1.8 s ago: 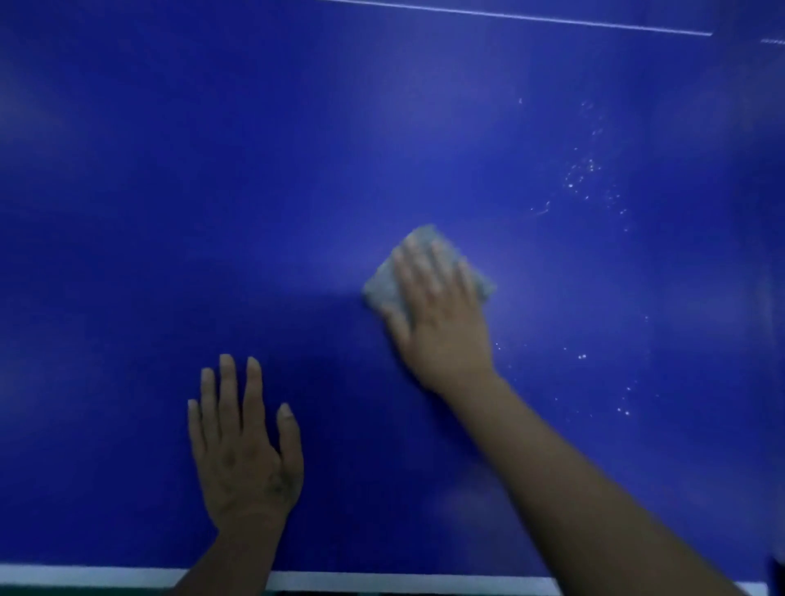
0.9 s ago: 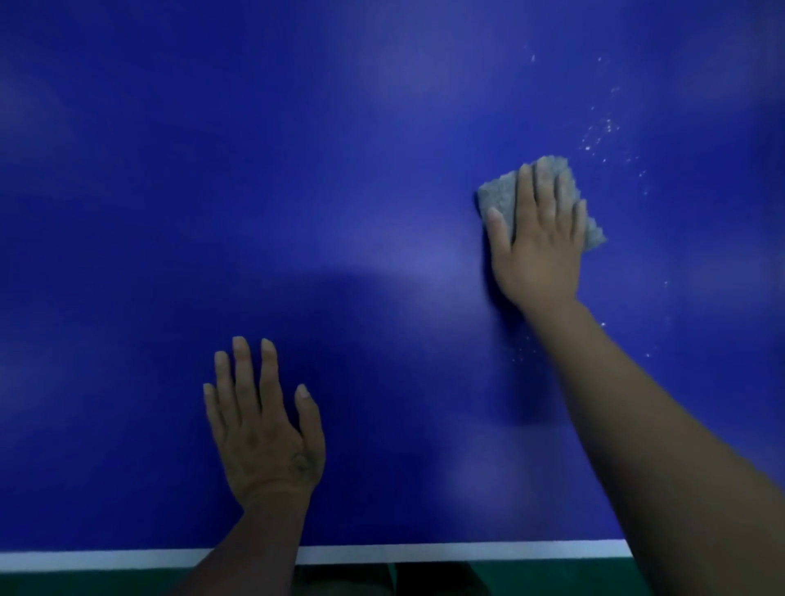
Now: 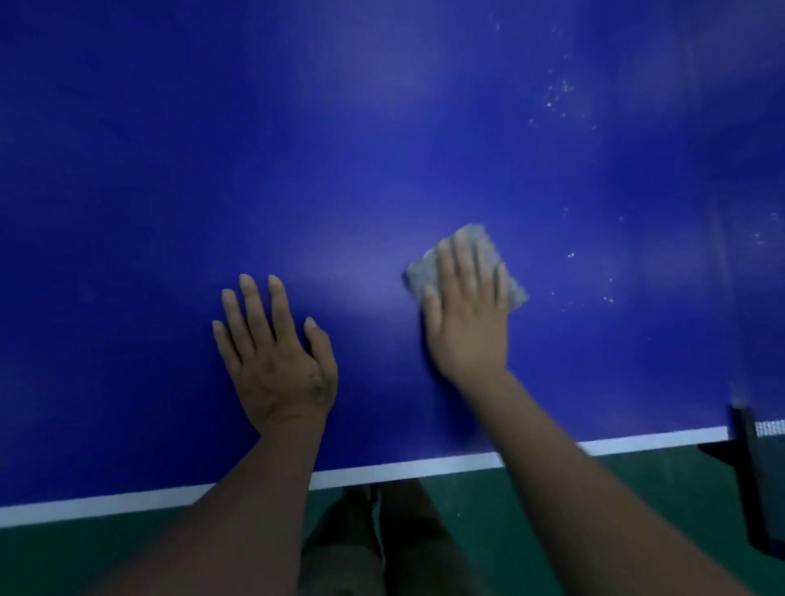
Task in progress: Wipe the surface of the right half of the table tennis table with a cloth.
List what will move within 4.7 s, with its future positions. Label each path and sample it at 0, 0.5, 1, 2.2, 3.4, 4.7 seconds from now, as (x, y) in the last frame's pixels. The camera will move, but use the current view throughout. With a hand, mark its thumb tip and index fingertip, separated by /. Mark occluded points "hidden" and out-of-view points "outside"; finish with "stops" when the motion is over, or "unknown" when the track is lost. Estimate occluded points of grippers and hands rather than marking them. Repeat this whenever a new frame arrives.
gray cleaning cloth: (466, 275) (512, 297) (525, 361) (624, 317) (536, 208) (493, 65)
left hand: (304, 323)/(261, 281) (318, 335)/(279, 292) (427, 331)/(401, 291) (437, 314)/(408, 271) (439, 319)/(410, 274) (420, 130)/(397, 92)
right hand: (437, 287)/(453, 247) (482, 310)/(491, 267) (496, 382)/(504, 333) (593, 336)/(597, 291) (506, 221)/(519, 180) (468, 70)/(478, 34)

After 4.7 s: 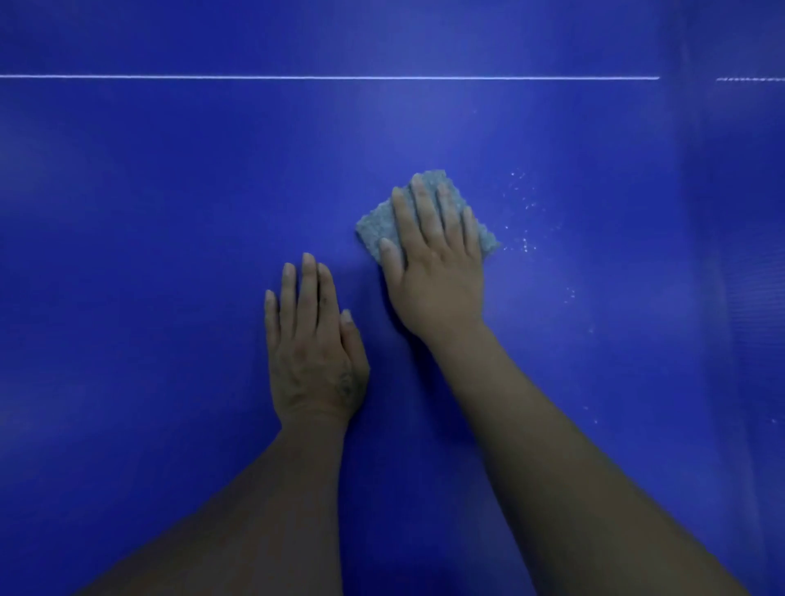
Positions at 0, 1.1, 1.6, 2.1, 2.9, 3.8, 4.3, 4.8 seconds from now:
gray cleaning cloth: (428, 227) (503, 226) (549, 151) (569, 110) (569, 173) (623, 247) (619, 269) (644, 382)
left hand: (335, 311)/(309, 267) (334, 312)/(309, 271) (334, 317)/(307, 273) (335, 316)/(309, 274) (332, 315)/(302, 270) (332, 313)/(304, 268) (332, 312)/(307, 271) (370, 430)/(334, 383)
right hand: (394, 239)/(411, 190) (465, 237)/(486, 193) (513, 157)/(540, 112) (536, 123)/(559, 76) (534, 163)/(580, 128) (596, 246)/(631, 205) (591, 271)/(627, 222) (611, 373)/(664, 338)

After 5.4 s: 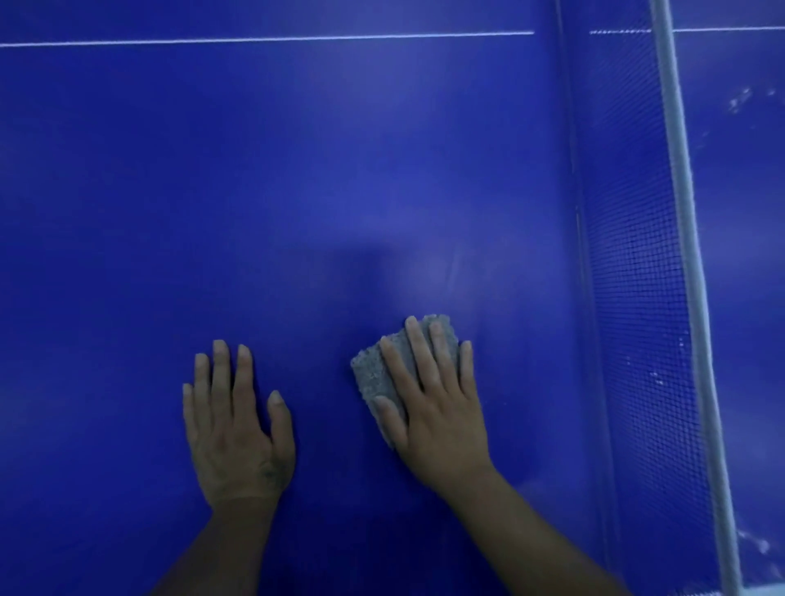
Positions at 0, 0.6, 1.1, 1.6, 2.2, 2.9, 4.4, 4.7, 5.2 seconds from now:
gray cleaning cloth: (410, 374) (534, 323) (517, 355) (402, 475) (533, 381) (551, 483) (363, 587) (543, 582) outside
left hand: (267, 393)/(229, 353) (266, 393)/(228, 353) (267, 394)/(229, 351) (269, 393)/(234, 349) (275, 396)/(241, 353) (303, 499)/(273, 446) (296, 501)/(269, 451) stops
right hand: (382, 391)/(393, 339) (507, 314)/(544, 277) (487, 342)/(528, 305) (376, 481)/(391, 432) (502, 376)/(532, 332) (529, 466)/(578, 441) (336, 587)/(366, 548) (525, 562)/(566, 534) outside/(379, 573)

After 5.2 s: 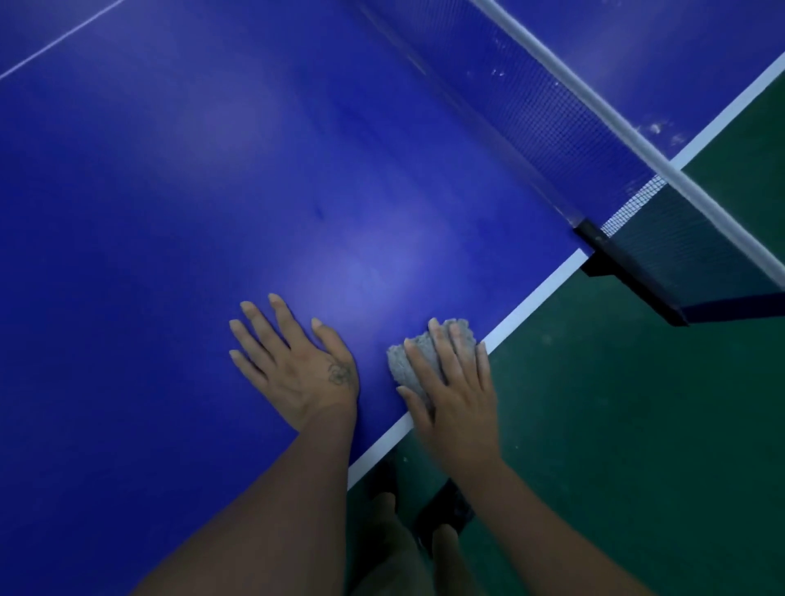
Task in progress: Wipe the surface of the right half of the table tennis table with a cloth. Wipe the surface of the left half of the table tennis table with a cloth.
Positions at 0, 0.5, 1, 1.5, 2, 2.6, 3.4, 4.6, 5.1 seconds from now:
gray cleaning cloth: (434, 366) (564, 426) outside outside outside outside outside (776, 66) (717, 75)
left hand: (310, 325)/(266, 304) (430, 397)/(409, 346) (705, 516)/(685, 432) outside outside outside outside outside (700, 156)/(673, 156)
right hand: (408, 381)/(414, 342) (557, 429)/(541, 419) outside outside outside outside outside (769, 59)/(720, 57) (731, 70)/(691, 57)

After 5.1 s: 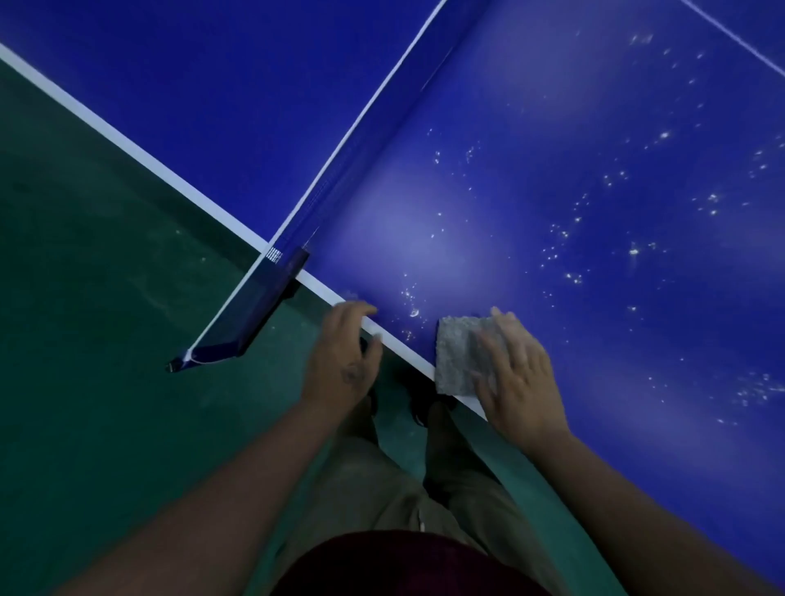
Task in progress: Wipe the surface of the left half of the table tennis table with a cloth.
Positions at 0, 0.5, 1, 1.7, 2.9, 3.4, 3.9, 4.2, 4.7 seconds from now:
gray cleaning cloth: (473, 356) (394, 328) (394, 231) (523, 328) (443, 149) (485, 110) (550, 95) (553, 33) (556, 20)
left hand: (373, 336)/(372, 314) (307, 345)/(296, 295) (305, 340)/(287, 290) (322, 300)/(305, 263) (361, 253)/(349, 220) (413, 179)/(404, 144) (465, 117)/(456, 77) (462, 118)/(454, 78) (458, 125)/(451, 83)
right hand: (482, 370)/(485, 328) (376, 347)/(359, 311) (369, 246)/(372, 207) (499, 339)/(506, 300) (421, 161)/(424, 123) (461, 119)/(470, 81) (526, 98)/(544, 62) (530, 41)/(542, 4) (532, 25)/outside

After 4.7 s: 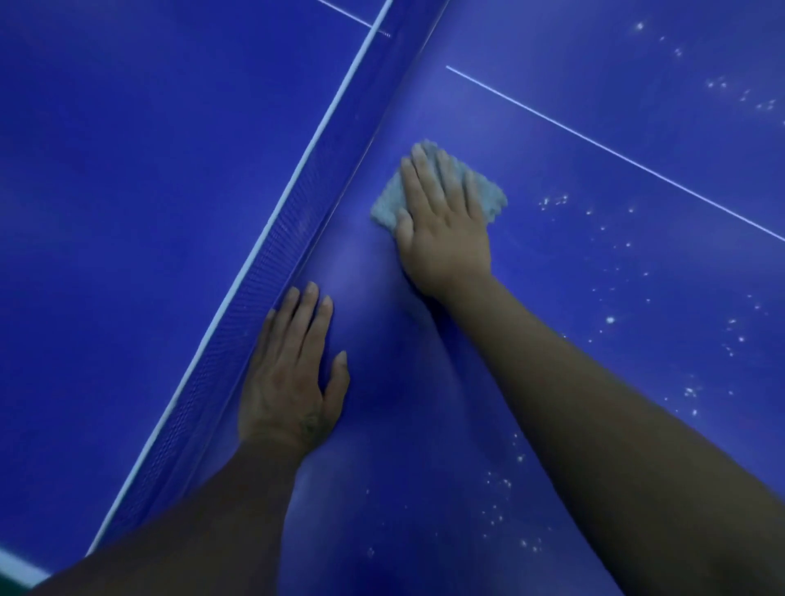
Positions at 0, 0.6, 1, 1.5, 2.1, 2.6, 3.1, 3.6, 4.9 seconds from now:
gray cleaning cloth: (438, 197) (565, 260) (501, 146) (634, 261) (560, 251) (495, 247) (632, 307) (447, 299) (550, 381)
right hand: (408, 208)/(414, 159) (533, 263)/(559, 222) (471, 157)/(484, 110) (606, 247)/(649, 220) (532, 259)/(547, 216) (465, 243)/(511, 202) (612, 298)/(652, 266) (427, 307)/(445, 256) (515, 365)/(564, 331)

